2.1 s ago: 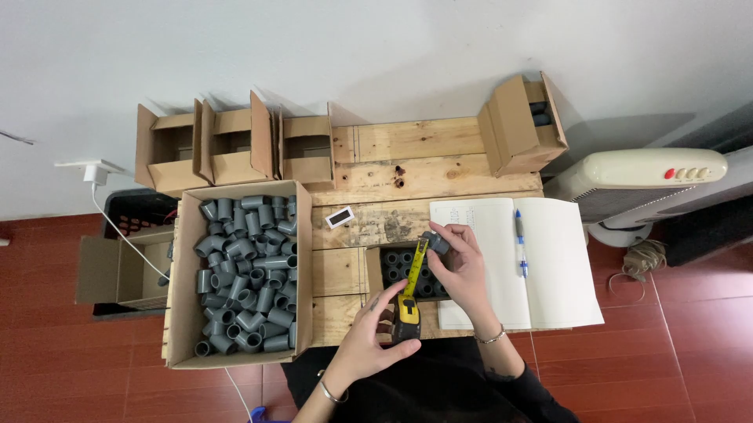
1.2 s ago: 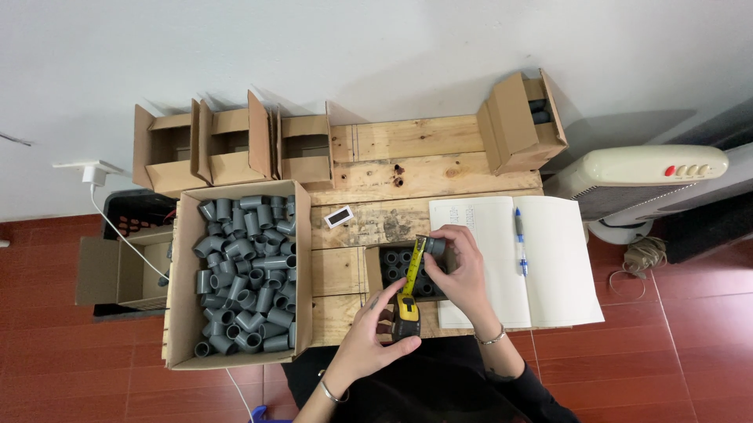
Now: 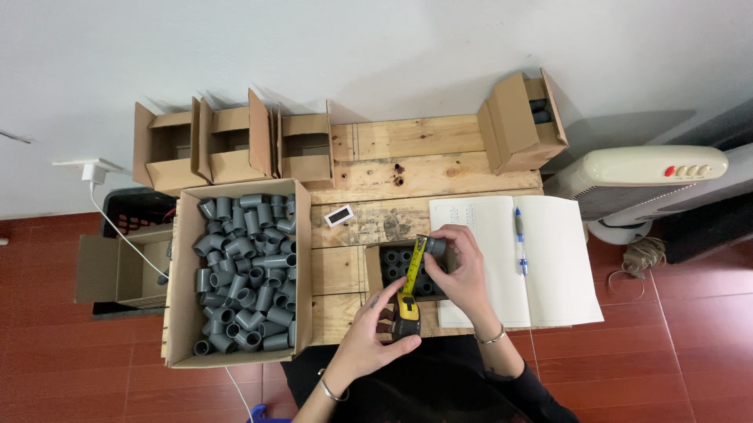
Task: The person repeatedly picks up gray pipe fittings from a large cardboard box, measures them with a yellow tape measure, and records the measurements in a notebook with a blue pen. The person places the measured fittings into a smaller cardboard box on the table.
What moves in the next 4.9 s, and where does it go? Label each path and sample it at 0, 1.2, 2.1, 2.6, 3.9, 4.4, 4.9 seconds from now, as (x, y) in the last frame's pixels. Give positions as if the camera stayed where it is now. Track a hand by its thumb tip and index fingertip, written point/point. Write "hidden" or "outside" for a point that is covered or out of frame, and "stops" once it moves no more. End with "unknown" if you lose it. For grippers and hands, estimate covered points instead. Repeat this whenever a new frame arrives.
yellow and black tape measure: (406, 318) (341, 279) (338, 289) stops
blue pen: (520, 241) (520, 241) (520, 241) (520, 241) (495, 228) (494, 229) (524, 248)
left hand: (419, 338)/(408, 279) (358, 293)/(338, 263) (415, 263)/(420, 262) (422, 264)/(421, 257) (405, 278)/(396, 242) stops
right hand: (428, 255)/(430, 236) (439, 263)/(433, 247) (443, 263)/(442, 253) (472, 241)/(460, 235) (475, 221)/(477, 229) (475, 224)/(476, 232) (537, 243)/(518, 228)

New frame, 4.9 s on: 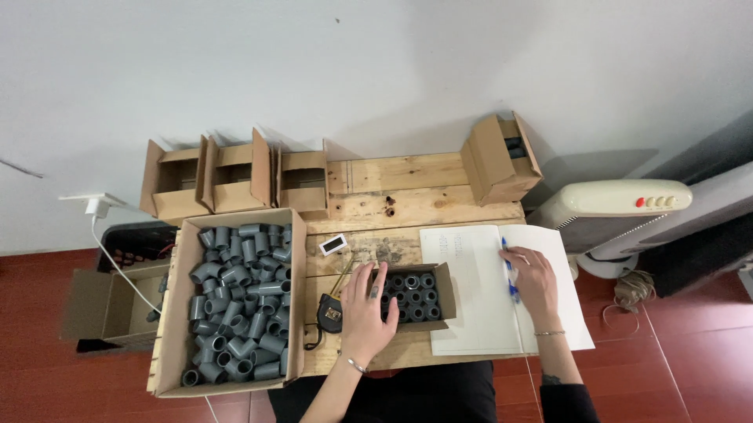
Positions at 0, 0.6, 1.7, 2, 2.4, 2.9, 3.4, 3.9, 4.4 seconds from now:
small cardboard box of fittings: (411, 295) (411, 295) (411, 295) (411, 295) (411, 295) (411, 295) (401, 298) (396, 296) (407, 265)
gray pipe fitting: hidden hidden (275, 229) (313, 260) (290, 276) hidden hidden hidden hidden
left hand: (395, 298)/(384, 263) (370, 298)/(365, 268) (277, 240)/(278, 228) (310, 269)/(319, 253) (295, 286)/(299, 268) (303, 310)/(303, 283) (397, 336)/(394, 330) (376, 303)/(381, 296) (344, 327)/(344, 310)
right hand: (521, 265)/(502, 252) (465, 269)/(455, 261) (460, 274)/(450, 263) (474, 268)/(466, 255) (433, 284)/(422, 272) (456, 285)/(446, 272) (421, 287)/(436, 252) (409, 331)/(399, 288) (409, 300)/(408, 254)

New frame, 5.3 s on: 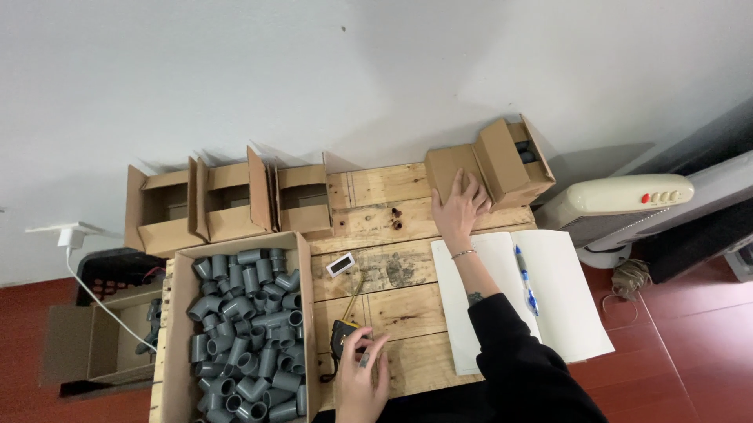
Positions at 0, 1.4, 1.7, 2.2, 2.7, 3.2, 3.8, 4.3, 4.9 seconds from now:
small open cardboard box: (302, 196) (302, 196) (302, 196) (302, 196) (308, 195) (425, 237) (419, 319) (413, 323) (414, 330)
left hand: (381, 354)/(387, 335) outside outside outside outside outside (421, 338)/(418, 340) (394, 353)/(379, 357) (396, 361)/(382, 330)
right hand: (435, 189)/(462, 170) (346, 242)/(335, 220) (348, 243)/(338, 222) (340, 221)/(344, 197) (334, 198)/(344, 207) (462, 213)/(456, 204) (423, 312)/(420, 309) (451, 338)/(448, 296) (453, 335)/(450, 296)

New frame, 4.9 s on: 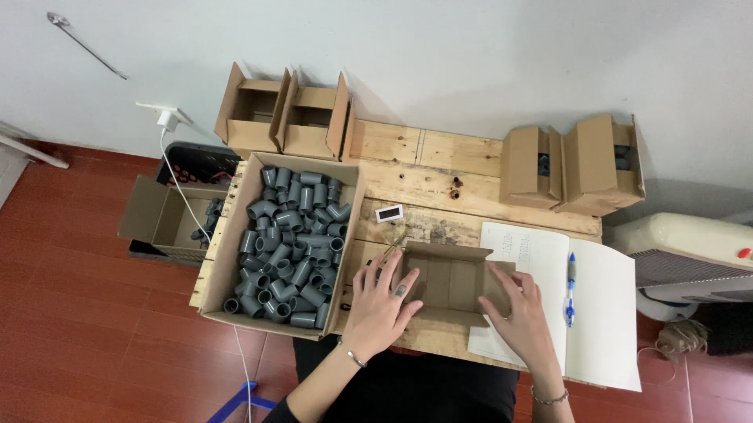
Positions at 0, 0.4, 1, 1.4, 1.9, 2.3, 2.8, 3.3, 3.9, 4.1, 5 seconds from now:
yellow and black tape measure: (376, 281) (376, 281) (376, 281) (376, 281) (376, 281) (402, 306) (412, 317) (411, 318) (410, 319) (410, 319) (417, 319)
gray pipe fitting: hidden hidden (299, 255) (424, 277) (461, 264) (462, 258) (466, 253) (464, 254) (464, 256) (464, 256) (469, 250)
left hand: (420, 302)/(416, 271) (304, 265)/(308, 248) (310, 263)/(305, 267) (411, 282)/(408, 261) (391, 303)/(385, 265) (416, 326)/(415, 284) (419, 338)/(431, 285) (420, 338)/(431, 285) (421, 339)/(430, 286) (420, 340)/(431, 287) (427, 342)/(431, 286)
right hand: (481, 302)/(490, 266) (485, 293)/(485, 269) (464, 297)/(463, 272) (422, 287)/(420, 261) (453, 273)/(458, 250) (457, 267)/(464, 245) (463, 262)/(470, 242) (461, 264)/(467, 243) (461, 264)/(468, 244) (461, 265)/(467, 244) (460, 264)/(468, 236)

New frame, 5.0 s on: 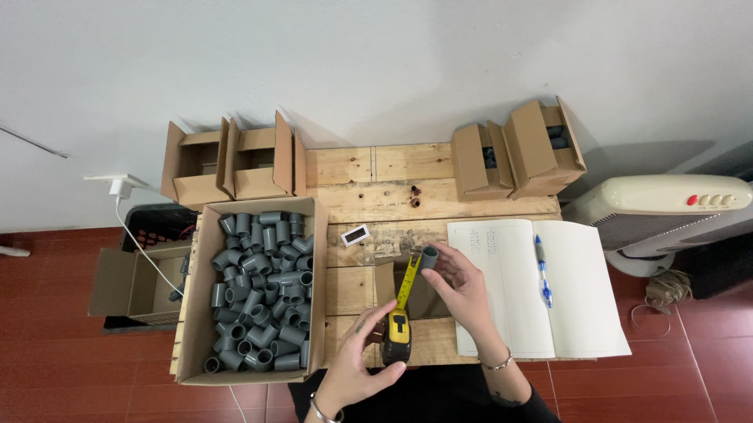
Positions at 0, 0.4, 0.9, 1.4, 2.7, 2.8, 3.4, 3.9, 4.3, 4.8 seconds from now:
left hand: (403, 360)/(398, 302) (413, 362)/(406, 304) (413, 364)/(406, 305) (411, 363)/(405, 305) (413, 368)/(408, 308) stops
right hand: (423, 273)/(427, 244) (424, 273)/(424, 246) (425, 273)/(424, 247) (426, 273)/(424, 247) (439, 265)/(425, 250) (439, 265)/(425, 250) (438, 267)/(426, 252) (439, 266)/(426, 251) (439, 265)/(429, 249) (428, 271)/(432, 251)

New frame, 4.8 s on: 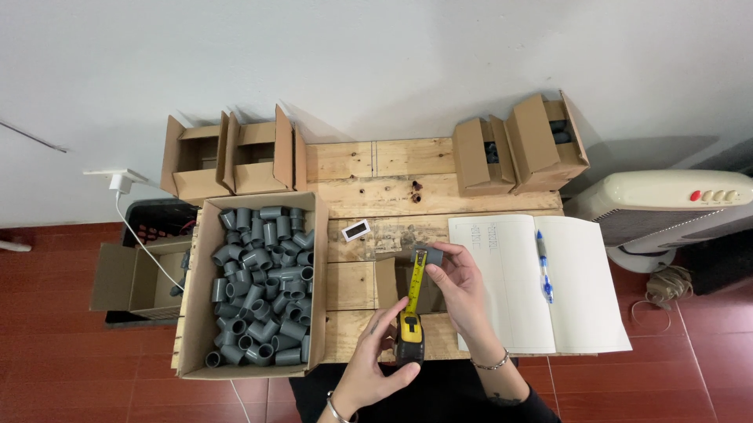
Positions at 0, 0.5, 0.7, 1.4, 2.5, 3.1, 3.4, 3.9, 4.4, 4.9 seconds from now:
yellow and black tape measure: (409, 336) (408, 336) (408, 336) (408, 336) (355, 305) (346, 306) stops
blue pen: (544, 266) (544, 266) (544, 266) (544, 266) (544, 266) (544, 266) (544, 266) (543, 255) (506, 243) (490, 230)
gray pipe fitting: (427, 255) (427, 256) (427, 256) (427, 256) (415, 264) (402, 293) (389, 310) stops
left hand: (418, 360)/(409, 299) (417, 359)/(408, 299) (418, 358)/(408, 298) (417, 357)/(408, 298) (373, 322)/(353, 286) (404, 318)/(386, 301) stops
right hand: (429, 266)/(433, 247) (427, 269)/(433, 251) (427, 269)/(433, 250) (427, 269)/(432, 251) (426, 271)/(420, 251) (397, 305)/(392, 293) (395, 296)/(412, 305) (543, 252)/(546, 225) (497, 232)/(501, 225) (469, 225)/(469, 236)

